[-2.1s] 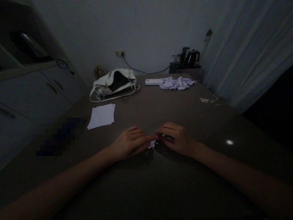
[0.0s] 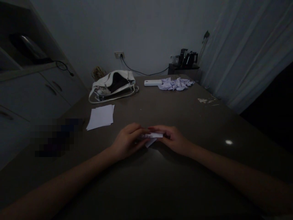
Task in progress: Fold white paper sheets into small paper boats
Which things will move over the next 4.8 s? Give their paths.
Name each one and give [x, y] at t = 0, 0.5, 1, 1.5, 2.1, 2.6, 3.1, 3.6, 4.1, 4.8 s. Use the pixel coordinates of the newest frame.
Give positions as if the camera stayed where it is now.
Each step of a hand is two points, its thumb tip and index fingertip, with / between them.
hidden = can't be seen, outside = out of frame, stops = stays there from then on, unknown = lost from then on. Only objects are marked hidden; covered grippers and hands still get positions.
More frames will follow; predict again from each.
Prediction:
folded white paper: [152, 137] [149, 135] [149, 137] [151, 140] [150, 138] [151, 137] [150, 138] [150, 140] [152, 137] [155, 129]
left hand: [147, 139]/[150, 134] [146, 133]/[147, 131] [146, 134]/[149, 131] [148, 140]/[153, 136] [148, 137]/[152, 134] [147, 138]/[152, 134] [147, 141]/[153, 134] [148, 142]/[155, 132] [147, 137]/[153, 129] [144, 135]/[149, 124]
right hand: [156, 138]/[147, 129] [155, 134]/[151, 124] [156, 130]/[152, 127] [156, 133]/[153, 130] [159, 128]/[157, 130] [158, 128]/[161, 126] [157, 128]/[156, 128] [156, 131]/[158, 129] [158, 128]/[163, 124] [164, 121]/[168, 116]

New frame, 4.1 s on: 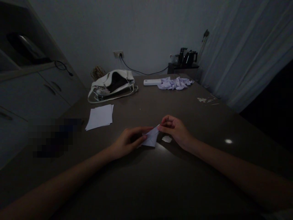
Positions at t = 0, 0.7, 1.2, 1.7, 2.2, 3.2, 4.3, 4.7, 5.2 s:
folded white paper: [152, 137] [154, 129] [155, 130] [154, 130] [152, 129] [153, 127] [153, 133] [148, 121] [149, 122]
left hand: [147, 137]/[153, 129] [143, 135]/[148, 124] [144, 135]/[149, 128] [143, 131]/[147, 127] [142, 130]/[147, 126] [145, 128]/[146, 128] [140, 131]/[141, 132] [139, 126]/[136, 128] [141, 123]/[146, 134]
right hand: [157, 128]/[163, 123] [163, 121]/[168, 116] [163, 121]/[167, 117] [162, 122]/[166, 117] [162, 122]/[167, 118] [164, 121]/[168, 118] [160, 127]/[159, 124] [159, 124]/[158, 124] [159, 123]/[161, 125]

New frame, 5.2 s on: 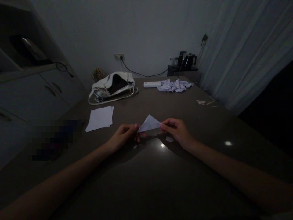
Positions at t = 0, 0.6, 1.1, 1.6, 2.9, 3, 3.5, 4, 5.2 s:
folded white paper: [149, 124] [149, 126] [148, 129] [148, 129] [148, 130] [148, 130] [149, 127] [149, 128] [152, 134]
left hand: [141, 125]/[146, 135] [144, 131]/[144, 138] [144, 133]/[142, 139] [144, 132]/[141, 140] [144, 132]/[139, 140] [144, 133]/[140, 140] [142, 129]/[141, 135] [143, 129]/[141, 136] [147, 141]/[147, 133]
right hand: [159, 125]/[161, 127] [158, 127]/[160, 128] [156, 130]/[158, 133] [154, 130]/[157, 135] [155, 131]/[156, 136] [155, 133]/[156, 137] [155, 132]/[158, 136] [155, 132]/[158, 136] [154, 140]/[151, 130]

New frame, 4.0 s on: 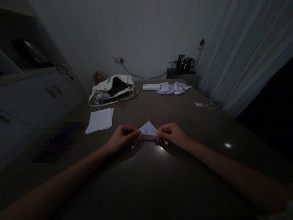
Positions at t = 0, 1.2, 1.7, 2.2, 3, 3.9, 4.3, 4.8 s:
folded white paper: [148, 130] [151, 136] [153, 139] [153, 143] [148, 141] [151, 137] [153, 144] [150, 142]
left hand: [142, 131]/[140, 138] [146, 143]/[146, 135] [150, 147]/[152, 135] [149, 146]/[152, 134] [148, 144]/[150, 133] [150, 144]/[148, 139] [151, 150]/[150, 143] [150, 146]/[149, 141]
right hand: [154, 134]/[157, 137] [153, 142]/[150, 132] [154, 148]/[148, 132] [154, 144]/[152, 133] [152, 147]/[147, 136] [152, 141]/[151, 131] [151, 145]/[159, 150] [153, 136]/[157, 149]

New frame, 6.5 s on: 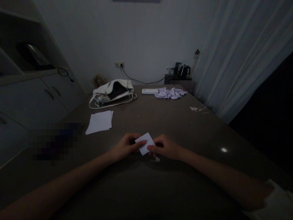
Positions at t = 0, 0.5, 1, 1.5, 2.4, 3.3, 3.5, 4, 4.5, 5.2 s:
left hand: [147, 143]/[144, 147] [149, 146]/[149, 147] [148, 146]/[147, 149] [146, 141]/[146, 143] [144, 149]/[146, 148] [144, 143]/[145, 142] [145, 144]/[143, 144] [146, 142]/[144, 136] [145, 136]/[145, 134] [145, 138]/[146, 140]
right hand: [147, 146]/[152, 155] [147, 149]/[149, 154] [147, 143]/[151, 151] [149, 141]/[148, 138] [151, 153]/[151, 148] [152, 142]/[151, 143] [152, 142]/[152, 143] [150, 140]/[151, 142] [150, 138]/[152, 139] [152, 138]/[154, 137]

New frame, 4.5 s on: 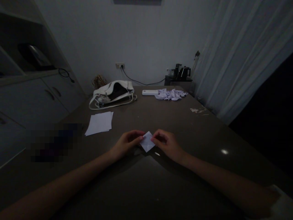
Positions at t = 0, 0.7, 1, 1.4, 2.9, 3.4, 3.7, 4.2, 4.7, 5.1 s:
folded white paper: [147, 142] [147, 143] [148, 145] [146, 149] [148, 143] [149, 142] [150, 143] [145, 151] [145, 151] [146, 146]
left hand: [145, 138]/[146, 136] [145, 140]/[146, 142] [146, 141]/[145, 145] [148, 144]/[145, 151] [147, 139]/[144, 156] [146, 140]/[142, 150] [146, 141]/[142, 151] [150, 150]/[149, 153] [149, 147]/[147, 148] [145, 143]/[147, 131]
right hand: [151, 140]/[153, 141] [152, 140]/[154, 139] [152, 141]/[153, 140] [149, 145]/[147, 139] [152, 137]/[156, 147] [153, 137]/[157, 147] [153, 137]/[157, 147] [148, 145]/[151, 153] [148, 146]/[150, 153] [149, 142]/[152, 149]

